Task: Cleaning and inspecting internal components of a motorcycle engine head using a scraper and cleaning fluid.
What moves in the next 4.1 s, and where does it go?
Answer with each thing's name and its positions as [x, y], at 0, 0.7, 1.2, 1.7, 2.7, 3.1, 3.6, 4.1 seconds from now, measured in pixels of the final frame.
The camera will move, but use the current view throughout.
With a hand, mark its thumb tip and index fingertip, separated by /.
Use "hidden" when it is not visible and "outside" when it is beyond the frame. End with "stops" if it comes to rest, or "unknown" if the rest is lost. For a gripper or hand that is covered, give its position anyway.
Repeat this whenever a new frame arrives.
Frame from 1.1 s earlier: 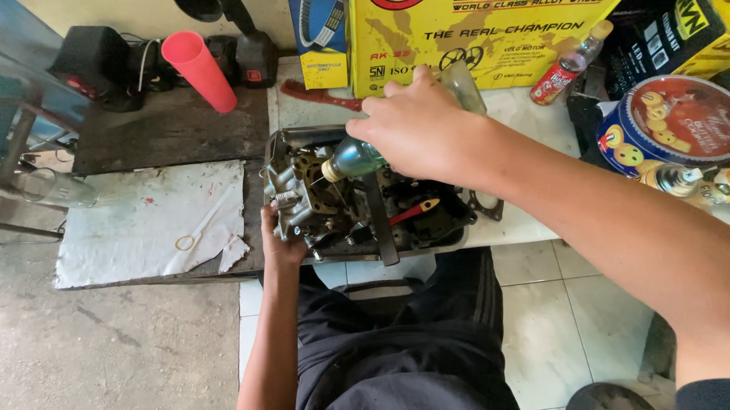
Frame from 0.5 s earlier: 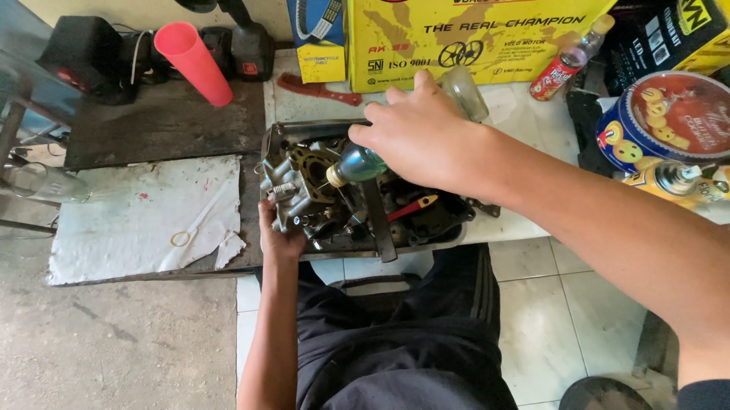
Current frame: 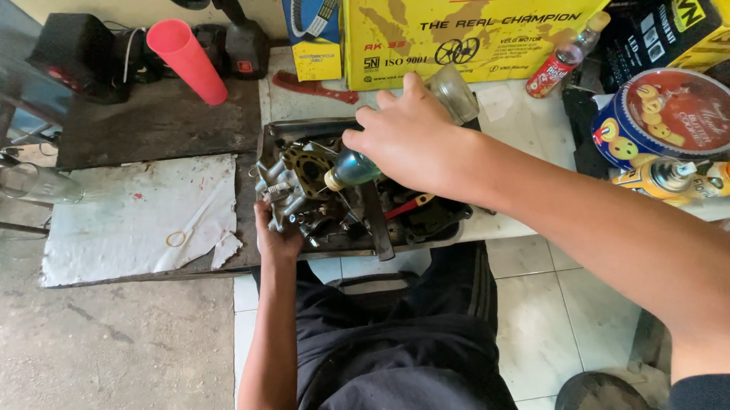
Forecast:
clear plastic bottle of blue-green fluid with yellow cap: [397, 137] [396, 124] [396, 127] [398, 124] [411, 122] [412, 123] stops
metal motorcycle engine head: [298, 190] [303, 199] [301, 197] [295, 199] [305, 200] [305, 199] [312, 187] [317, 186]
left hand: [265, 200]/[278, 189] [264, 219]/[281, 209] [263, 217]/[278, 208] [253, 208]/[270, 197] [270, 205]/[273, 187] [279, 205]/[270, 185] [295, 192]/[275, 155] [311, 186]/[279, 145]
right hand: [385, 149]/[369, 142] [379, 122]/[359, 120] [373, 128]/[358, 127] [387, 128]/[365, 115] [408, 127]/[377, 110] [405, 130]/[378, 114] [403, 129]/[381, 115] [407, 135]/[380, 118]

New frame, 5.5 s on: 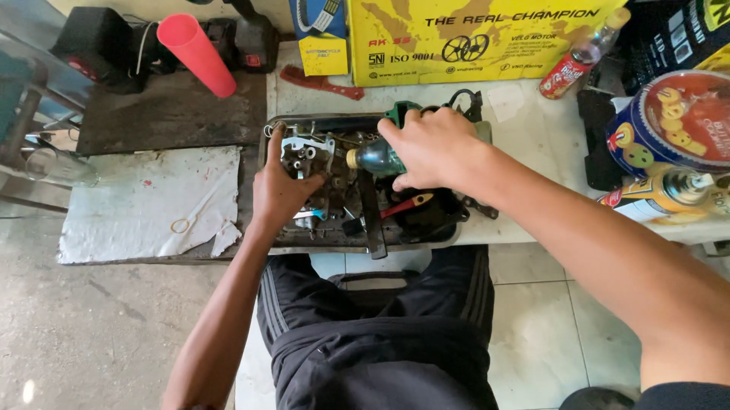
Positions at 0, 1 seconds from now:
left hand: [325, 179]/[280, 128] [335, 185]/[297, 132]
right hand: [402, 186]/[390, 125] [385, 185]/[376, 128]

